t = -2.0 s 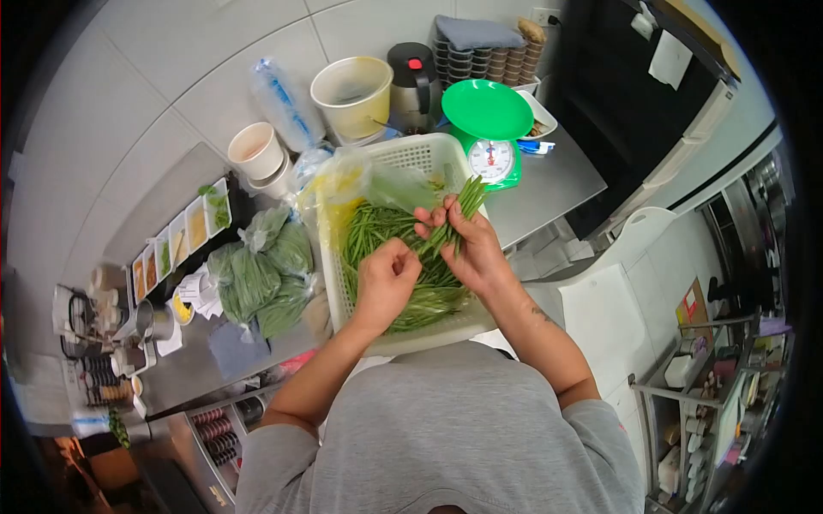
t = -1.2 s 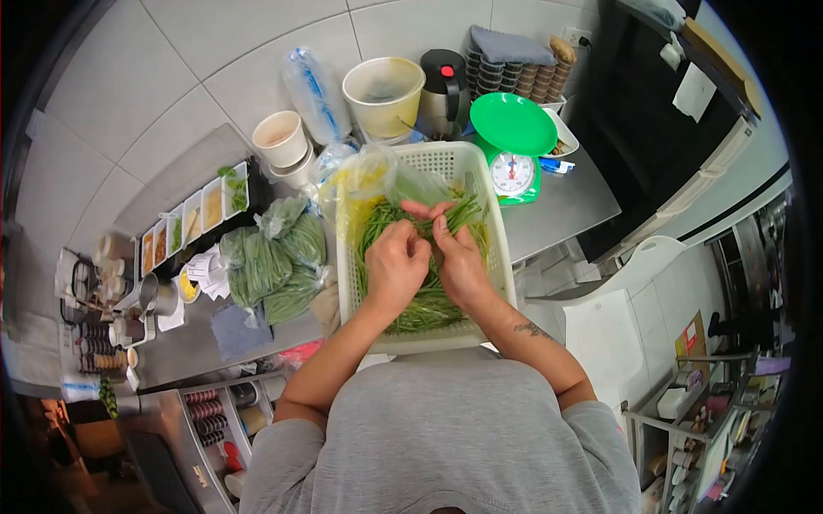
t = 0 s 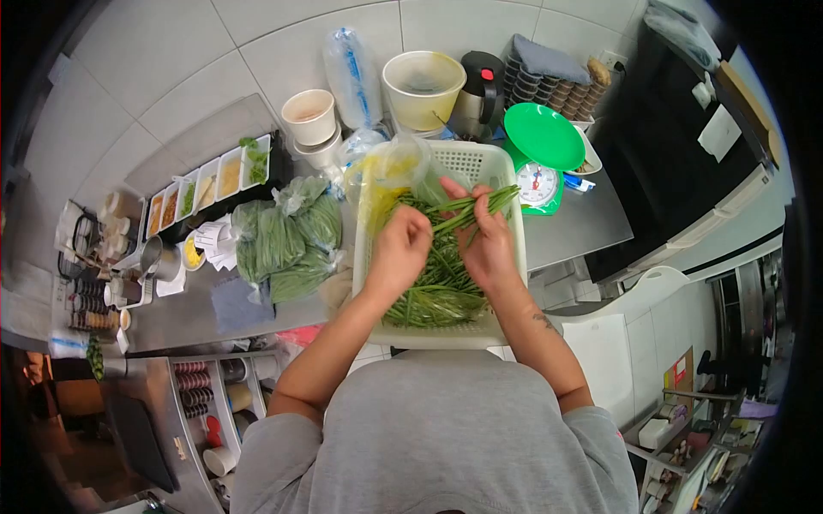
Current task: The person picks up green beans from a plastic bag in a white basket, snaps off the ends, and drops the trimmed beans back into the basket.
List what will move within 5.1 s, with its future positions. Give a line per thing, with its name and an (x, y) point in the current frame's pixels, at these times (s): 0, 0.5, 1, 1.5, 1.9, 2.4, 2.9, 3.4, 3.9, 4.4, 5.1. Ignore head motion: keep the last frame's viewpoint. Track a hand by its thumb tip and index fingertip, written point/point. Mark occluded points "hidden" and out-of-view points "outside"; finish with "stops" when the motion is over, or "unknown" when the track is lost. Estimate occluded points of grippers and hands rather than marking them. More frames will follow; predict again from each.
bunch of green beans: (471, 212) (462, 214) (457, 216) (458, 231) (461, 237) (485, 235) (471, 236) (445, 224) (443, 228) (488, 206) (495, 206)
left hand: (429, 228)/(427, 231) (428, 247)/(425, 252) (429, 250)/(429, 258) (411, 212)/(406, 213) (426, 220)/(427, 209) (417, 257)/(409, 246) (412, 235)/(411, 235) (414, 220)/(413, 215) (416, 223)/(414, 228) (443, 253)/(439, 256) (442, 232)/(441, 227)
right hand: (488, 195)/(475, 193) (479, 197)/(464, 197) (451, 214)/(441, 206) (446, 236)/(433, 229) (451, 243)/(442, 248) (465, 241)/(457, 244) (436, 249)/(435, 243) (427, 234)/(427, 234) (427, 239)/(429, 242) (481, 186)/(471, 194) (488, 186)/(475, 193)

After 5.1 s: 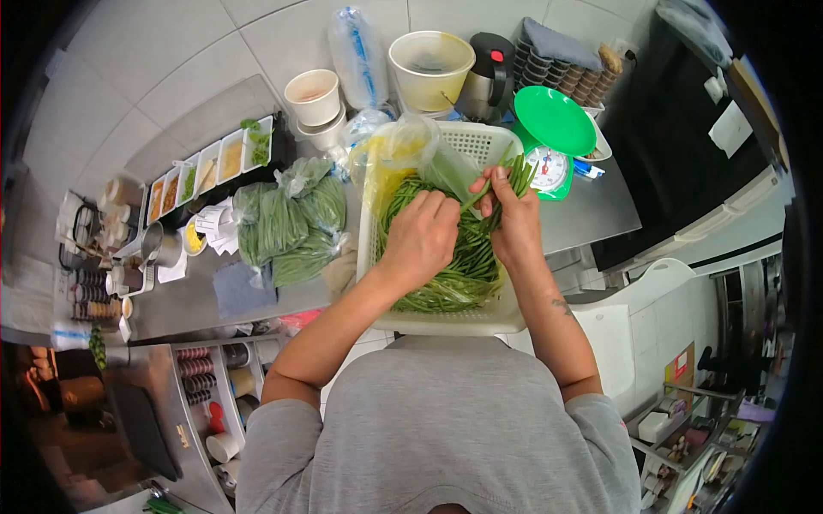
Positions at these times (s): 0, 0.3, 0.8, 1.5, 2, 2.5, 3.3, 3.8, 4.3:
bunch of green beans: (505, 189) (520, 194) (466, 218) (494, 203) (516, 211) (468, 227) (469, 227) (499, 206) (502, 224)
left hand: (451, 215)/(450, 210) (440, 226)/(440, 216) (438, 211)/(438, 211) (437, 246)/(431, 247) (440, 243)/(423, 241) (442, 209)/(440, 217) (419, 236)/(429, 230) (426, 231)/(424, 224) (431, 230)/(431, 238)
right hand: (499, 168)/(485, 175) (506, 184)/(500, 190) (445, 227)/(438, 222) (470, 197)/(465, 201) (494, 195)/(491, 199) (445, 228)/(441, 217) (450, 233)/(446, 231) (480, 196)/(473, 197) (475, 218)/(467, 214)

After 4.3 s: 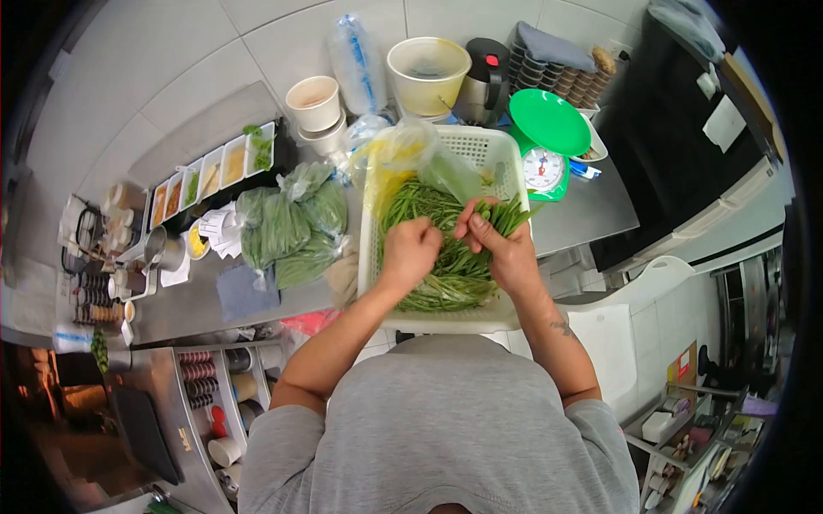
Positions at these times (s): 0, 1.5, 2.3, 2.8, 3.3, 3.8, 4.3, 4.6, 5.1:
bunch of green beans: (499, 221) (607, 320) (548, 276) (494, 234) (475, 230) (471, 231) (499, 204) (495, 222) (506, 251)
left hand: (431, 230)/(431, 238) (468, 266)/(470, 253) (471, 253)/(480, 233) (482, 219)/(481, 214) (421, 209)/(428, 195) (449, 209)/(449, 204) (455, 250)/(451, 247) (428, 232)/(431, 231) (445, 253)/(444, 260)
right hand: (472, 216)/(465, 213) (594, 311)/(585, 314) (538, 274)/(534, 278) (475, 237)/(468, 235) (447, 234)/(446, 236) (452, 245)/(453, 255) (479, 197)/(473, 209) (465, 218)/(461, 228) (477, 246)/(469, 254)

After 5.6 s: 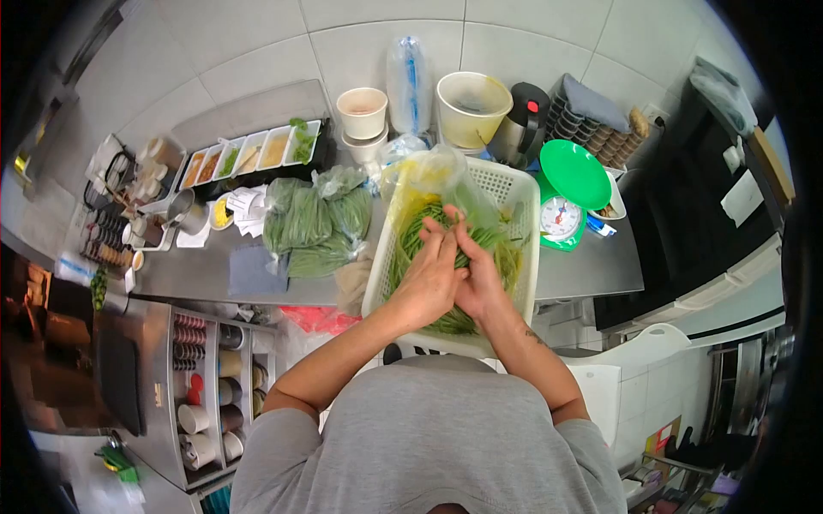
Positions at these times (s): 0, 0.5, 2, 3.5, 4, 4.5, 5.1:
bunch of green beans: (455, 240) (449, 214) hidden hidden hidden hidden hidden
small clear plastic bag of beans: (464, 193) (464, 193) (452, 213) (475, 198) (474, 226) stops
left hand: (459, 271)/(455, 226) (424, 224)/(421, 194) (427, 239)/(438, 228) (451, 233)/(457, 218) (477, 317)/(475, 299) (479, 306)/(473, 295) (481, 244)/(476, 247)
right hand: (461, 224)/(444, 211) (427, 202)/(401, 194) (494, 473)/(483, 478) (487, 492)/(477, 495) (497, 459)/(492, 463) (514, 251)/(503, 252) (471, 281)/(464, 271)

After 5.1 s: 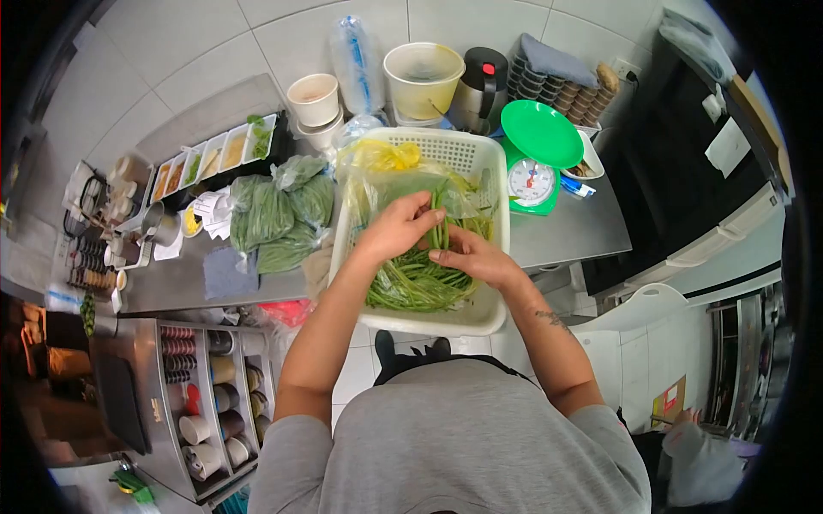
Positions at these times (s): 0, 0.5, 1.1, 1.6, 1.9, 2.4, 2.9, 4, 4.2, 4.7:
small bunch of green beans: (438, 227) (442, 224) (445, 220) (426, 217) (395, 218) (457, 226) (462, 219) (451, 221) (443, 227) (448, 223)
left hand: (441, 215)/(437, 220) (430, 224)/(443, 204) (438, 211)/(446, 194) (415, 185)/(415, 190) (390, 186)/(389, 188) (452, 203)/(454, 195) (451, 206)/(454, 198) (437, 224)/(436, 227) (434, 230)/(430, 232) (424, 229)/(427, 224)
right hand: (435, 255)/(427, 246) (448, 250)/(432, 241) (444, 232)/(436, 236) (438, 243)/(428, 239) (456, 224)/(445, 220) (455, 223)/(442, 227) (455, 217)/(446, 218) (451, 230)/(455, 224) (446, 237)/(454, 233) (447, 232)/(444, 229)

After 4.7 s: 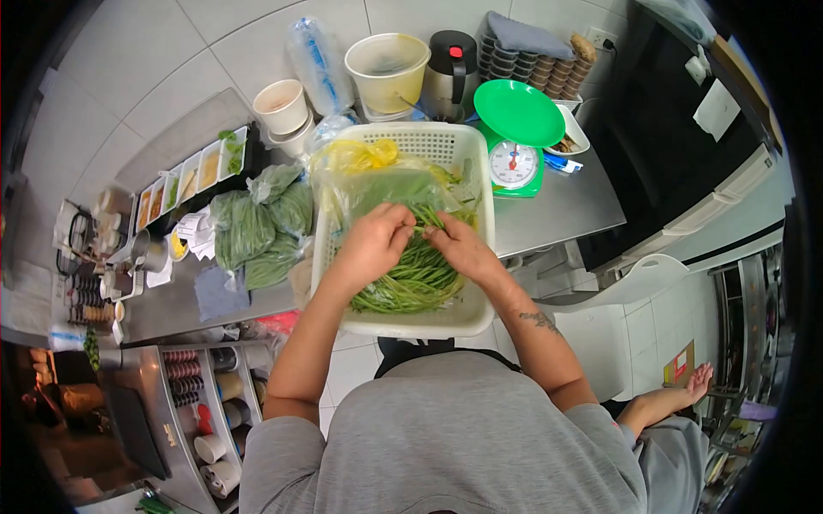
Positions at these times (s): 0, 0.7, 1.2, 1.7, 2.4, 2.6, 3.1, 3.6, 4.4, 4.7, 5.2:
small bunch of green beans: (428, 218) (431, 214) (434, 221) (426, 222) (424, 227) (422, 224) (408, 232) (423, 215) (420, 220) (440, 201) (419, 214)
left hand: (403, 228)/(405, 224) (406, 199)/(403, 199) (417, 208)/(416, 206) (410, 214)/(413, 205) (399, 233)/(407, 228) (402, 220)/(404, 215) (385, 227)/(382, 222) (365, 192)/(360, 187) (397, 240)/(402, 232) (388, 246)/(394, 238) (393, 226)/(390, 238)
right hand: (429, 229)/(426, 225) (425, 221)/(416, 230) (426, 228)/(418, 237) (420, 230)/(411, 240) (410, 246)/(409, 257) (413, 238)/(418, 248) (404, 241)/(403, 249) (427, 197)/(412, 202) (394, 226)/(387, 228) (462, 176)/(444, 180) (431, 199)/(414, 204)

